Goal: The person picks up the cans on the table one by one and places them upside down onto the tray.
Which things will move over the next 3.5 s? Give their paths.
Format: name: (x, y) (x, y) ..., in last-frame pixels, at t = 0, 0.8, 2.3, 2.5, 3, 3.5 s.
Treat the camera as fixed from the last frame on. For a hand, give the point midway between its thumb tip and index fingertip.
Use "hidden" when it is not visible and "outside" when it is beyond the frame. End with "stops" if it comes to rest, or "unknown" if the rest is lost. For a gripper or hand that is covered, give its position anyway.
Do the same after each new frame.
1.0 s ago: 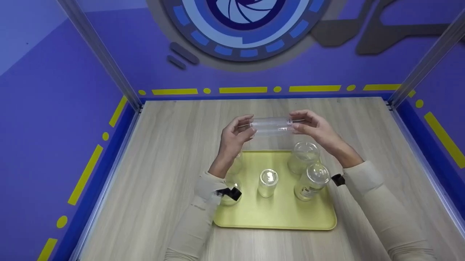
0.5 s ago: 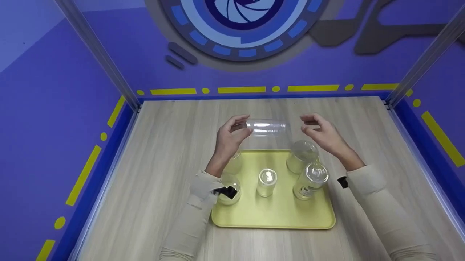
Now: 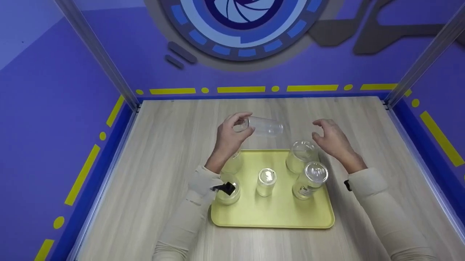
clear plastic can: (264, 126) (263, 132) (265, 150) (265, 152) stops
left hand: (255, 124) (262, 128) (272, 144) (274, 146) (275, 148) (276, 149)
right hand: (316, 131) (319, 149) (318, 165) stops

